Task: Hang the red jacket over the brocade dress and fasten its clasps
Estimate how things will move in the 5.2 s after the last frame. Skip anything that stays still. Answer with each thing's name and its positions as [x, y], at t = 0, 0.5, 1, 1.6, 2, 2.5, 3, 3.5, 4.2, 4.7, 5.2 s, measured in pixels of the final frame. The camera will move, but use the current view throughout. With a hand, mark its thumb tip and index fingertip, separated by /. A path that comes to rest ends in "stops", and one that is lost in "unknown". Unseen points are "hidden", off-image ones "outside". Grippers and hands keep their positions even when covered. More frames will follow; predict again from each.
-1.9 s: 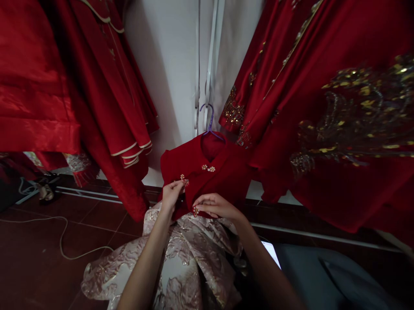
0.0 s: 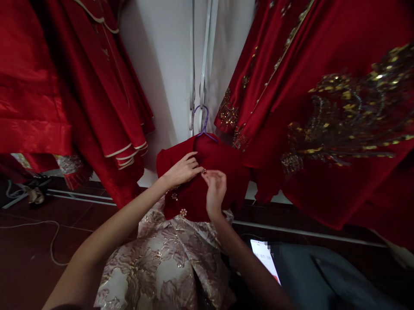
red jacket with gold clasps: [202, 181] [202, 173] [194, 160] [162, 197] [153, 204] stops
pale pink brocade dress: [168, 265] [168, 265] [168, 265] [183, 242] [184, 243] [183, 243] [178, 248] [182, 246] [184, 247] [187, 243] [183, 244]
left hand: [200, 172]/[202, 174] [174, 155]/[177, 140] [155, 155]/[157, 150] [147, 193]/[145, 190] [165, 152]/[167, 148] [169, 154]/[171, 154] [160, 168]/[162, 169] [201, 181]/[203, 177] [207, 186]/[210, 184] [161, 170]/[163, 170] [161, 169]/[162, 169]
right hand: [209, 175]/[209, 171] [197, 149]/[217, 147] [225, 157]/[230, 164] [241, 161]/[238, 161] [244, 159]/[241, 158] [252, 154]/[250, 154] [249, 186]/[246, 183] [278, 159]/[277, 159] [254, 151]/[251, 150] [243, 147]/[244, 146] [245, 146]/[246, 145]

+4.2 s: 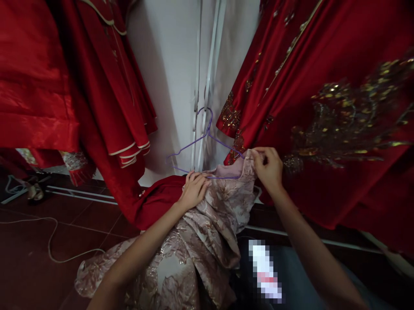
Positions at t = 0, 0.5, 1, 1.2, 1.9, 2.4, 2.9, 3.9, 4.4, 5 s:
red jacket with gold clasps: [162, 197] [162, 197] [162, 197] [162, 197] [162, 197] [167, 201] [184, 172] [183, 165] [195, 161] [199, 163]
pale pink brocade dress: [188, 244] [189, 240] [186, 240] [186, 240] [188, 238] [191, 238] [196, 242] [183, 247] stops
left hand: [209, 186]/[213, 184] [164, 169]/[166, 170] stops
right hand: [257, 153]/[254, 153] [246, 149]/[247, 149] [247, 148]/[248, 148] [247, 148]/[249, 147] [244, 152]/[245, 151] [244, 152]/[245, 152] [242, 156]/[243, 160] [207, 161]/[207, 154] [262, 155]/[259, 151] [231, 158]/[231, 161]

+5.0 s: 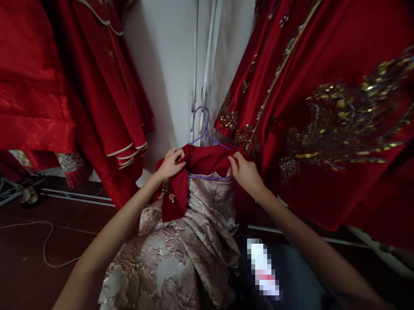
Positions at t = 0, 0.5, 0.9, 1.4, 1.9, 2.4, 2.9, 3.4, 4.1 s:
red jacket with gold clasps: [197, 164] [206, 169] [206, 170] [205, 169] [204, 168] [206, 169] [204, 169] [202, 172] [201, 174]
left hand: [184, 163]/[182, 162] [190, 175]/[191, 170] [198, 182]/[193, 175] [197, 183]/[199, 179] [201, 182]/[201, 181] [204, 177]/[209, 176] [184, 195]/[180, 186] [186, 196]/[185, 194] [212, 194]/[215, 191]
right hand: [230, 159]/[229, 161] [203, 183]/[206, 180] [203, 186]/[204, 177] [204, 179]/[204, 174] [206, 179]/[203, 171] [206, 185]/[210, 162] [221, 185]/[221, 177] [221, 201]/[228, 202] [207, 184]/[212, 179]

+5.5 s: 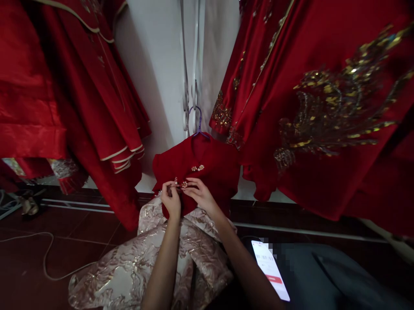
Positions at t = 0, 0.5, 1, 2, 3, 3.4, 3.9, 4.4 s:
left hand: [174, 188]/[176, 186] [170, 186]/[173, 185] [181, 187]/[182, 183] [183, 187]/[181, 182] [182, 186]/[180, 182] [186, 207]/[183, 197] [185, 213]/[183, 204] [183, 197]/[183, 191]
right hand: [187, 192]/[189, 182] [187, 188]/[188, 183] [190, 185]/[191, 183] [187, 182]/[187, 181] [188, 179]/[185, 176] [205, 192]/[202, 192] [208, 209]/[203, 201] [208, 191]/[211, 189]

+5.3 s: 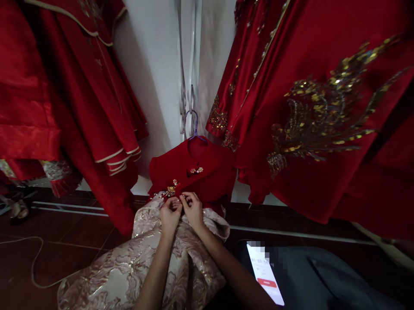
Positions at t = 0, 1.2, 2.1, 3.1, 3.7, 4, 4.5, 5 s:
right hand: [182, 198]/[181, 196] [183, 198]/[186, 197] [184, 202]/[181, 198] [185, 205]/[182, 199] [186, 201]/[182, 198] [186, 201]/[182, 198] [195, 203]/[192, 195] [186, 203]/[185, 198]

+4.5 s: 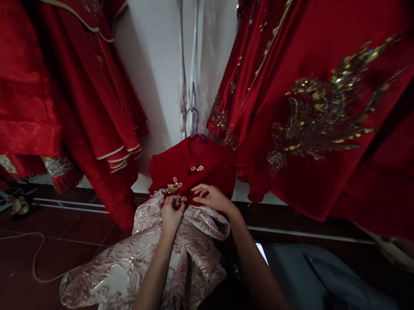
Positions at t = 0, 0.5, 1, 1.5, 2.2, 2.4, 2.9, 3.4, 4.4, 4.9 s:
red jacket with gold clasps: [193, 172] [193, 173] [193, 172] [193, 173] [193, 174] [194, 176] [195, 176] [194, 177] [150, 203] [150, 203]
pale pink brocade dress: [164, 257] [164, 257] [164, 257] [164, 257] [164, 257] [164, 257] [164, 257] [164, 257] [177, 234] [179, 235]
left hand: [183, 203]/[181, 198] [185, 202]/[183, 199] [185, 201]/[183, 199] [179, 186]/[179, 183] [188, 181]/[187, 187] [196, 170]/[196, 167] [200, 171]/[201, 172] [173, 163]/[176, 147] [148, 190]/[149, 173] [161, 155]/[162, 155]
right hand: [195, 200]/[192, 192] [186, 200]/[185, 195] [187, 200]/[185, 197] [200, 211]/[195, 210] [187, 208]/[181, 206] [187, 209]/[182, 207] [188, 209]/[184, 208] [194, 153]/[208, 151] [230, 155]/[228, 159] [234, 153]/[232, 152]

